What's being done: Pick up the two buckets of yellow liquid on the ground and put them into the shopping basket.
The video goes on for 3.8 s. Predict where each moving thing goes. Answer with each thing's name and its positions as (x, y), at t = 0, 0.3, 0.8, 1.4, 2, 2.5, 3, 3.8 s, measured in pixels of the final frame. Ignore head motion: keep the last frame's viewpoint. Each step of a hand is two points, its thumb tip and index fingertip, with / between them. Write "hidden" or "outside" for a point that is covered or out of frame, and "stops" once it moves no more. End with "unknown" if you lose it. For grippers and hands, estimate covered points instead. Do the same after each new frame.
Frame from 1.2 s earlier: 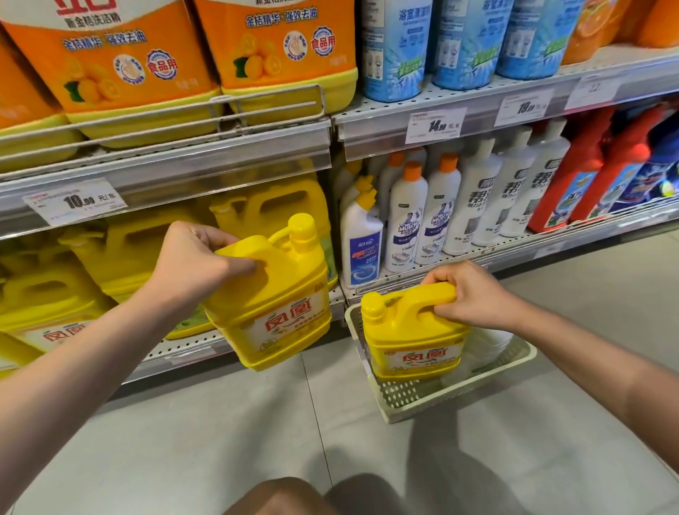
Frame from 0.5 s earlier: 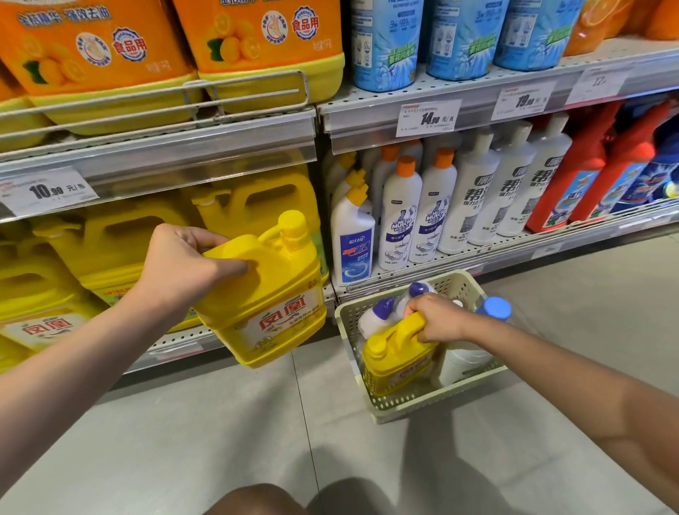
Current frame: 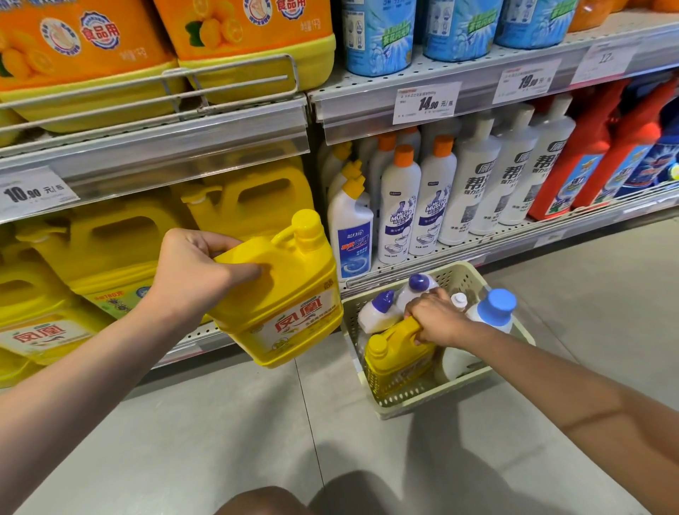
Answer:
yellow detergent jug with red lettering: (399, 358) (399, 349) (401, 354) (409, 316) stops
yellow detergent jug with red lettering: (281, 291) (291, 293) (321, 296) (382, 302) (419, 317) (424, 337) (414, 353) (411, 360)
left hand: (270, 262)/(258, 247) (280, 265)/(268, 248) (312, 268)/(303, 250) (374, 279)/(374, 265) (407, 296)/(410, 281) (424, 319)/(425, 303) (400, 356)/(410, 342) (400, 364)/(405, 344)
right hand: (415, 337)/(406, 316) (414, 330)/(410, 310) (418, 342)/(410, 317) (429, 330)/(402, 259) (455, 332)/(433, 274) (456, 350)/(444, 297) (444, 364)/(430, 322) (435, 375)/(428, 327)

